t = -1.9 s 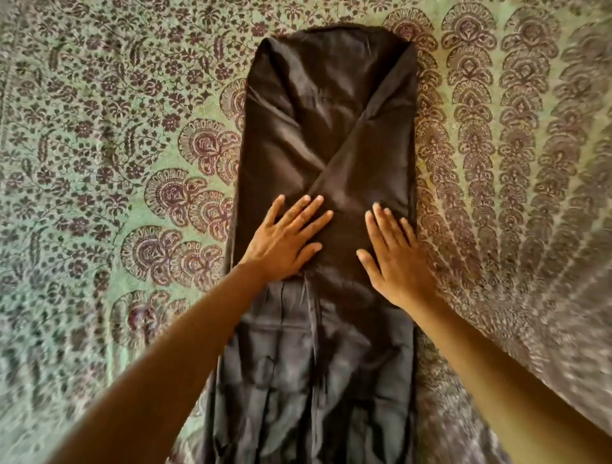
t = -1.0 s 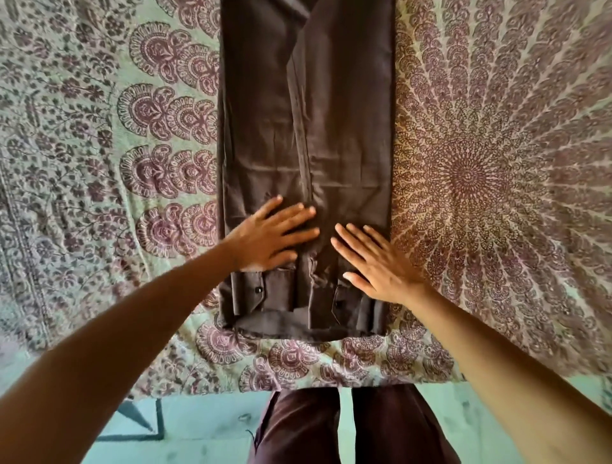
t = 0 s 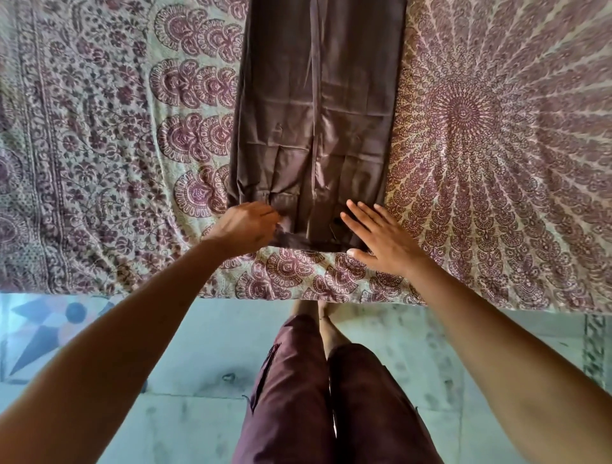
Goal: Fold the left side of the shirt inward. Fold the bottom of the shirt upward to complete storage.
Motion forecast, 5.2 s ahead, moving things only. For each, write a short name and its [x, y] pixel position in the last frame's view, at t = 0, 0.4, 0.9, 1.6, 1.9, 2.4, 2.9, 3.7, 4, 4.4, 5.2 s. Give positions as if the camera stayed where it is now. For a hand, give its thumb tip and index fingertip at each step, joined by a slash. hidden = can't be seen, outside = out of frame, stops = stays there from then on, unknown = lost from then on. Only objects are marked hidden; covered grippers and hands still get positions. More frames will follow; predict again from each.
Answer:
dark brown button-up shirt: [318, 96] [318, 96] [318, 96] [330, 37] [333, 27] [334, 16] [330, 3] outside stops
left hand: [273, 225]/[273, 226] [215, 211]/[261, 191] [214, 206]/[259, 195] [244, 45]/[255, 35] [236, 7]/[242, 35] outside outside/[236, 0] outside [299, 74]/[299, 53] [266, 49]/[261, 23] [228, 61]/[261, 54]
right hand: [349, 250]/[345, 213] [392, 222]/[356, 197] [398, 218]/[359, 204] [379, 54]/[371, 58] [404, 16]/[399, 28] outside/[418, 5] [397, 4]/[415, 8] [353, 13]/outside [346, 71]/[357, 51] [362, 69]/[375, 45] [432, 75]/[393, 61]

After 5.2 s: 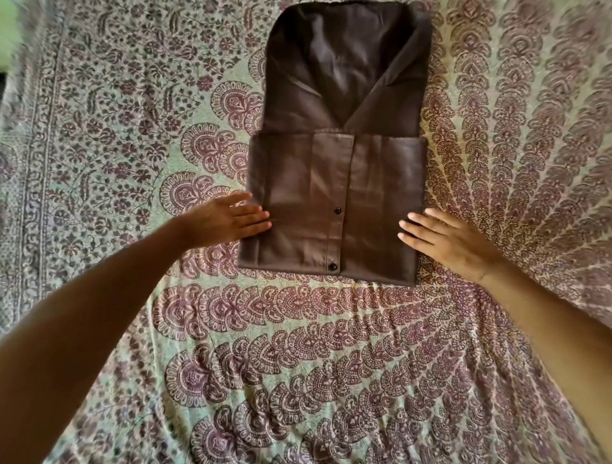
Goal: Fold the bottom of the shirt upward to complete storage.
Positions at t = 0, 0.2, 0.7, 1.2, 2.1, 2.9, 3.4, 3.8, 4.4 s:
dark brown button-up shirt: [339, 148] [339, 148] [339, 151] [344, 209] [345, 205] stops
left hand: [232, 225]/[266, 218] [236, 232]/[265, 222] [232, 210]/[248, 202] [232, 166]/[240, 165] [257, 156]/[248, 169] [259, 210]/[259, 216] [245, 212]/[237, 202] [327, 166]/[325, 140] [303, 215]/[295, 191]
right hand: [452, 238]/[408, 224] [425, 234]/[403, 228] [428, 204]/[421, 202] [467, 190]/[456, 197] [433, 167]/[441, 171] [430, 225]/[433, 232] [430, 221]/[439, 214] [368, 181]/[386, 153] [385, 214]/[412, 192]

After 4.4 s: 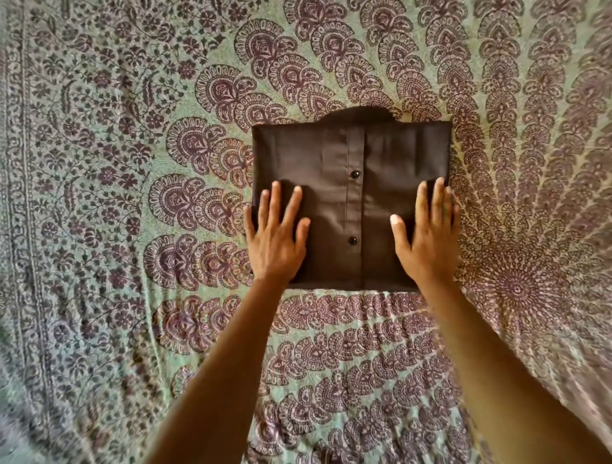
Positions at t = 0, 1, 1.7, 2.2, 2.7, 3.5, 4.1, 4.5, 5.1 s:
dark brown button-up shirt: [352, 203] [349, 213] [371, 273] [424, 420] outside outside outside outside [48, 406]
left hand: [304, 219]/[295, 191] [282, 208]/[280, 187] [264, 278]/[296, 246] [185, 268]/[304, 328] outside unknown
right hand: [397, 214]/[426, 187] [366, 207]/[370, 192] [370, 226]/[356, 244] unknown

